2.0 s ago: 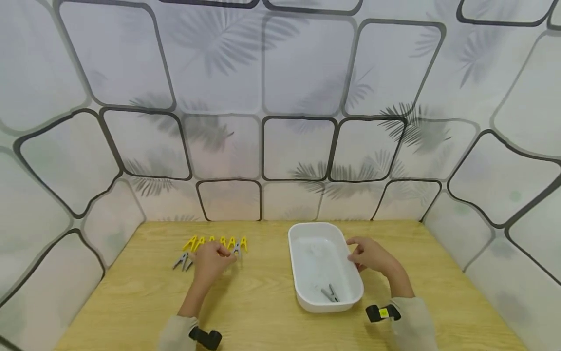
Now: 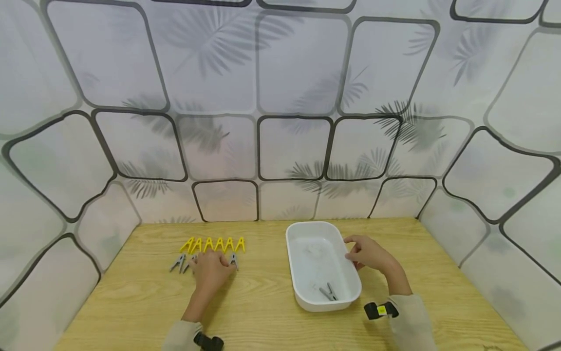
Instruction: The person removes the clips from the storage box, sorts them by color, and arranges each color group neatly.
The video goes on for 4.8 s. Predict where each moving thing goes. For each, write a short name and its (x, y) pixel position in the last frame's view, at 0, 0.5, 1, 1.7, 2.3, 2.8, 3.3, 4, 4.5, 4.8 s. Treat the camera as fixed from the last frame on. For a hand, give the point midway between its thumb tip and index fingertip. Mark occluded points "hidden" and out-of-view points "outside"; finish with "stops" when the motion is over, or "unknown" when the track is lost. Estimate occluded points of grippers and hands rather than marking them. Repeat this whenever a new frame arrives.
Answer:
left hand: (230, 268) (229, 267) (241, 253) (317, 254) (337, 274) (337, 282) (334, 284) (329, 284) unknown

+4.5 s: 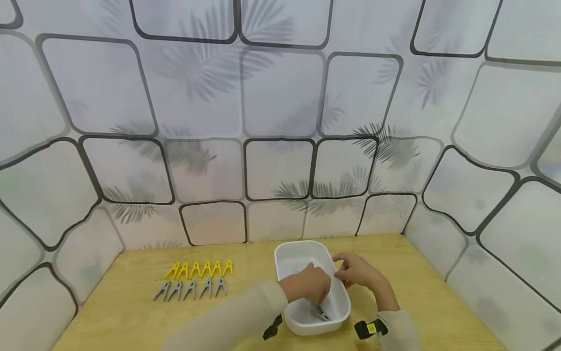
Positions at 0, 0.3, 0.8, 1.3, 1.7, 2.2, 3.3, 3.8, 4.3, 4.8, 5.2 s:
gray clothespin: (322, 312) (323, 311) (317, 299) (311, 291) (316, 276) (266, 239) (231, 276) (232, 282) stops

